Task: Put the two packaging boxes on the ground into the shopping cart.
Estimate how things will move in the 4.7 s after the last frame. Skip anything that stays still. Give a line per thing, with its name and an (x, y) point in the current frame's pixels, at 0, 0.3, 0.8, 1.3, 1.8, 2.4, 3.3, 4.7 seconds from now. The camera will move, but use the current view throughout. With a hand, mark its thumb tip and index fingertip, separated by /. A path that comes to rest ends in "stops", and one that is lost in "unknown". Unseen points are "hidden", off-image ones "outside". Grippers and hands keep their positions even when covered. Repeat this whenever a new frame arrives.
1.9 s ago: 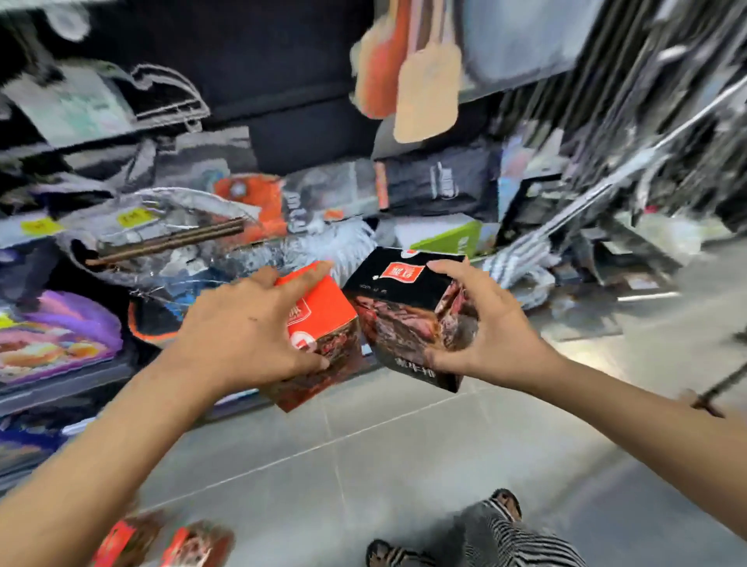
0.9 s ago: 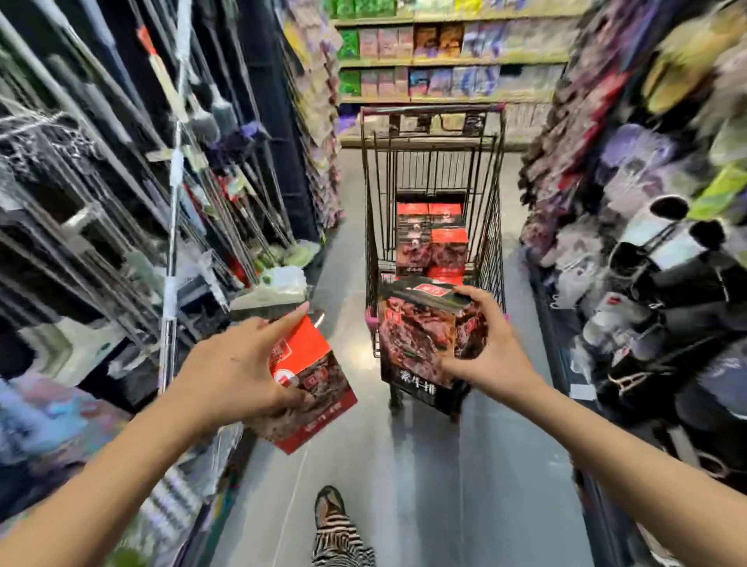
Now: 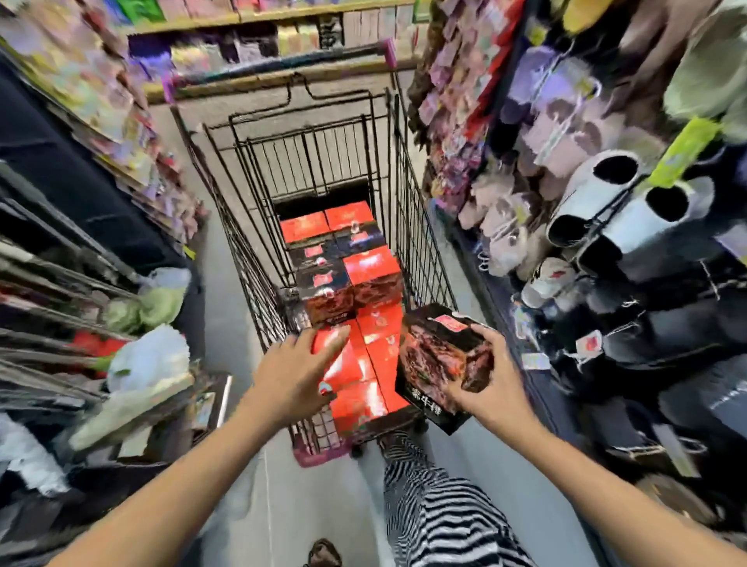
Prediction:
red snack box: (336, 357) (354, 326) (339, 309) (328, 313) (333, 311) (332, 314) hidden hidden
black snack box: (441, 366) (426, 314) (394, 307) (381, 300) (377, 293) (375, 294) hidden hidden
left hand: (339, 398)/(346, 329) (342, 361)/(354, 304) (343, 322)/(345, 284) (338, 332)/(339, 289) (352, 332)/(319, 282) (348, 333)/(317, 286) outside unknown
right hand: (440, 386)/(461, 331) (432, 338)/(438, 284) (407, 335)/(400, 291) (397, 324)/(381, 292) (371, 304)/(389, 261) (370, 298)/(384, 266) outside unknown

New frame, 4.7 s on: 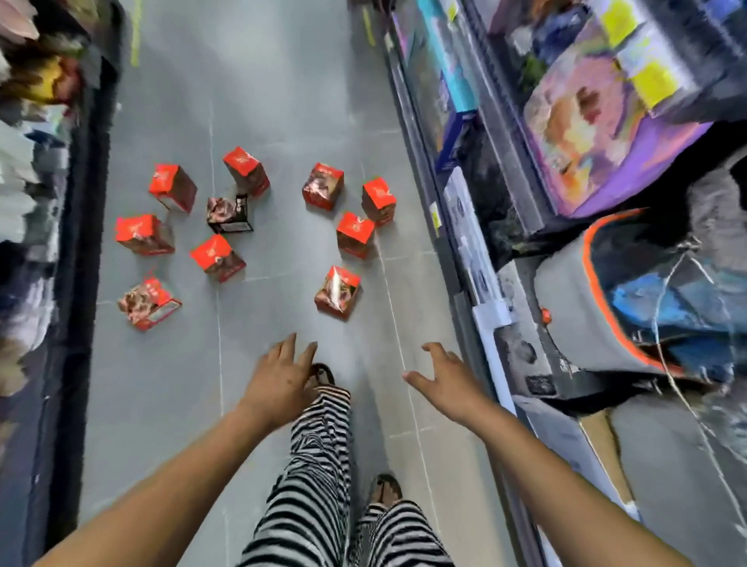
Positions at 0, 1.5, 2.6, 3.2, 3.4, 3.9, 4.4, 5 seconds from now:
red snack box: (337, 292) (316, 260) (315, 244) (367, 149) (420, 156) outside hidden hidden
red snack box: (355, 235) (355, 235) (371, 225) (526, 161) (596, 190) outside hidden hidden
left hand: (320, 381)/(313, 334) (329, 261)/(315, 239) (325, 248)/(321, 222) (389, 154)/(398, 112) (438, 173)/(479, 116) outside unknown
right hand: (403, 370)/(422, 347) (360, 259)/(368, 231) (368, 244)/(382, 212) (512, 207)/(564, 133) (558, 240)/(652, 168) unknown

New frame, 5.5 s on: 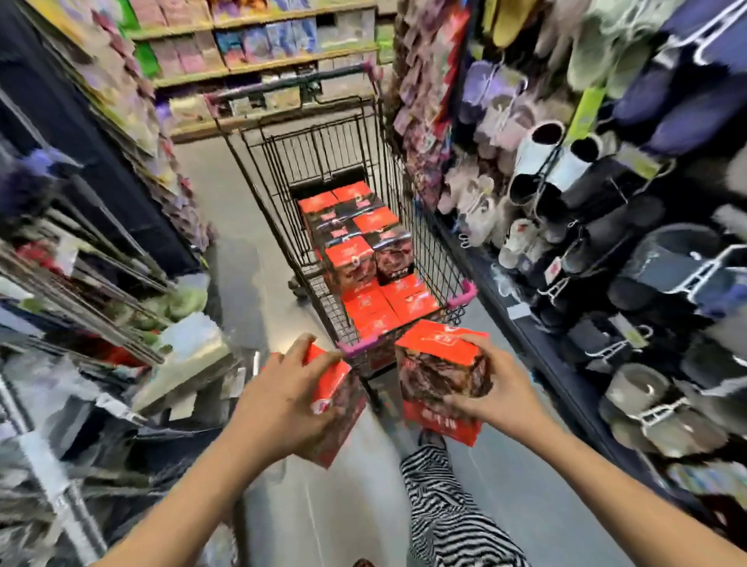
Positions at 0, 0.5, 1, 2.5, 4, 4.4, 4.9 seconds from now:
red snack box: (329, 403) (379, 266) (374, 265) (365, 271) (363, 273) (363, 273) hidden
red snack box: (441, 381) (454, 257) (440, 242) (406, 260) (403, 261) (403, 261) hidden
left hand: (347, 405)/(345, 348) (383, 284)/(386, 256) (385, 269)/(389, 253) (362, 261)/(325, 276) (433, 268)/(432, 252) (541, 404)/(569, 368) outside
right hand: (443, 399)/(455, 337) (453, 272)/(462, 229) (441, 256)/(446, 218) (405, 250)/(423, 239) (462, 275)/(487, 266) (573, 450)/(614, 459) outside

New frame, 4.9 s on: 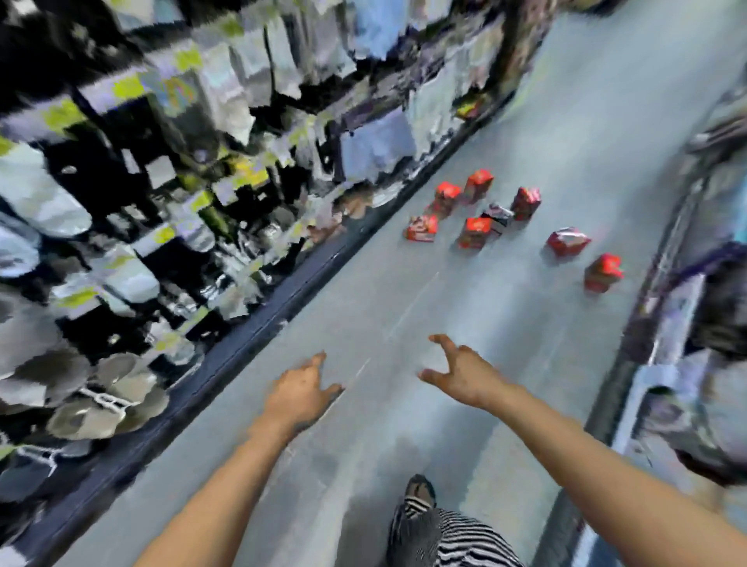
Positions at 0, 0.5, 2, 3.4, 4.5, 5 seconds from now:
red snack box: (421, 228) (421, 228) (427, 224) (445, 220) (452, 170) (423, 194)
red snack box: (475, 233) (475, 233) (472, 226) (474, 230) (489, 169) (444, 170)
left hand: (345, 380)/(323, 348) (437, 270)/(418, 251) (436, 233)/(426, 215) (453, 224)/(444, 203) (463, 165)/(444, 150) (430, 185)/(389, 173)
right hand: (416, 369)/(433, 337) (509, 271)/(524, 262) (467, 233)/(477, 219) (470, 239)/(482, 224) (489, 172)/(491, 156) (450, 171)/(426, 153)

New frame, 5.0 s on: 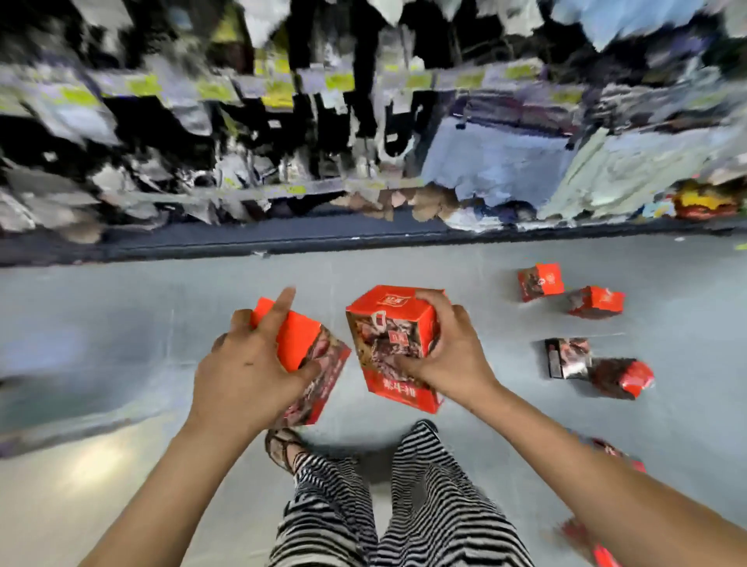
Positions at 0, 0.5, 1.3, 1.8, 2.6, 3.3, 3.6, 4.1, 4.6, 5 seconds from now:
red snack box: (301, 362) outside outside outside outside outside outside outside outside outside
red snack box: (394, 347) outside outside outside outside outside outside outside outside outside
left hand: (321, 362)/(290, 284) outside outside outside outside outside outside outside outside outside
right hand: (392, 361)/(411, 290) outside outside outside outside outside outside outside outside outside

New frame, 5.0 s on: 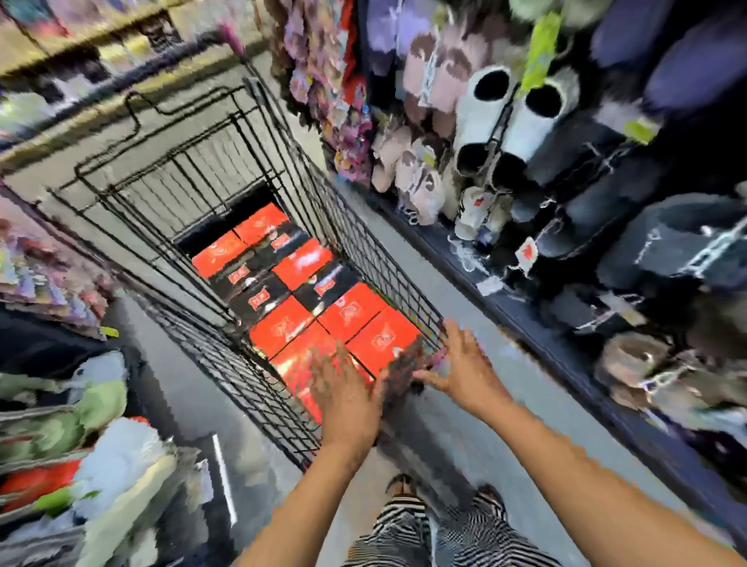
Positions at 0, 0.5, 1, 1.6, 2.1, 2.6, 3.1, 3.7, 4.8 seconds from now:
left hand: (384, 368)/(334, 339) outside outside unknown
right hand: (412, 372)/(446, 321) outside unknown

